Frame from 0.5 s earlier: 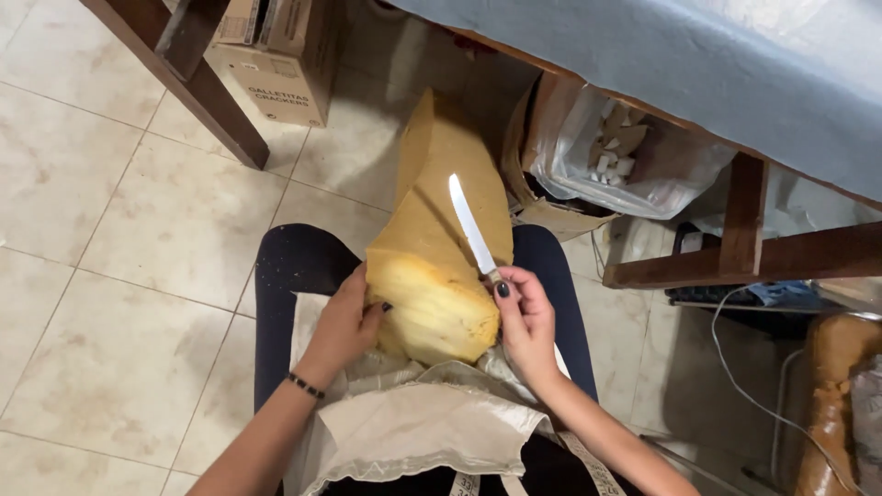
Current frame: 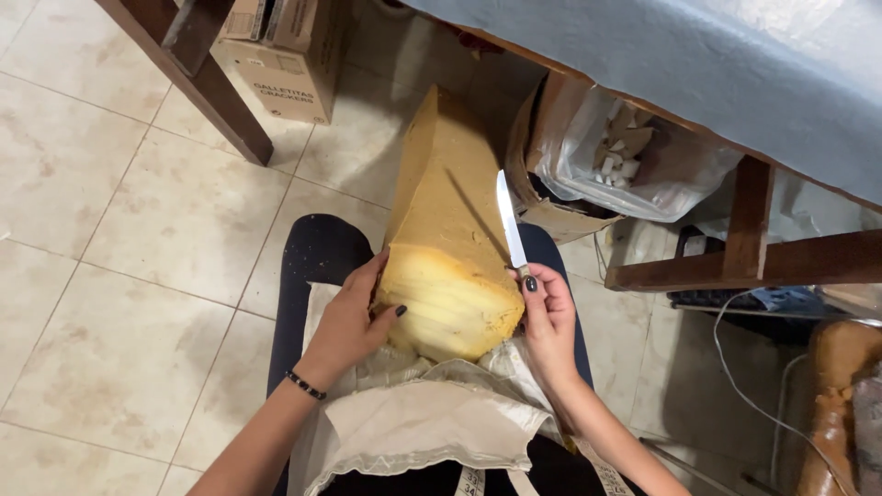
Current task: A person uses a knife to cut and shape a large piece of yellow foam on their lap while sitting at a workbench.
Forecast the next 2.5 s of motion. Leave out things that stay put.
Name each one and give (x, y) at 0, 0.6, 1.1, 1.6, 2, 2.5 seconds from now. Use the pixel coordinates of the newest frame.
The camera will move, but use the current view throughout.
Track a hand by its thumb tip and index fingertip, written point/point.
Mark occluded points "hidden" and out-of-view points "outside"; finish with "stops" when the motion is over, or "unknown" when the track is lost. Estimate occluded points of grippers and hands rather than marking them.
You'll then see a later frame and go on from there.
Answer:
large yellow foam block: (448, 237) (449, 231) (445, 236) (434, 232) (446, 259) (447, 256)
wooden-handled knife: (513, 234) (532, 249) (565, 253) (536, 223) (495, 223) (504, 243)
left hand: (395, 309)/(384, 253) (422, 269)/(431, 212) (452, 298)/(469, 240) (434, 321)/(387, 227) (424, 332)/(416, 285) (421, 331)/(395, 278)
right hand: (534, 280)/(528, 267) (528, 296)/(546, 265) (554, 308)/(575, 276) (509, 278)/(520, 253) (474, 291)/(487, 281) (481, 306)/(495, 292)

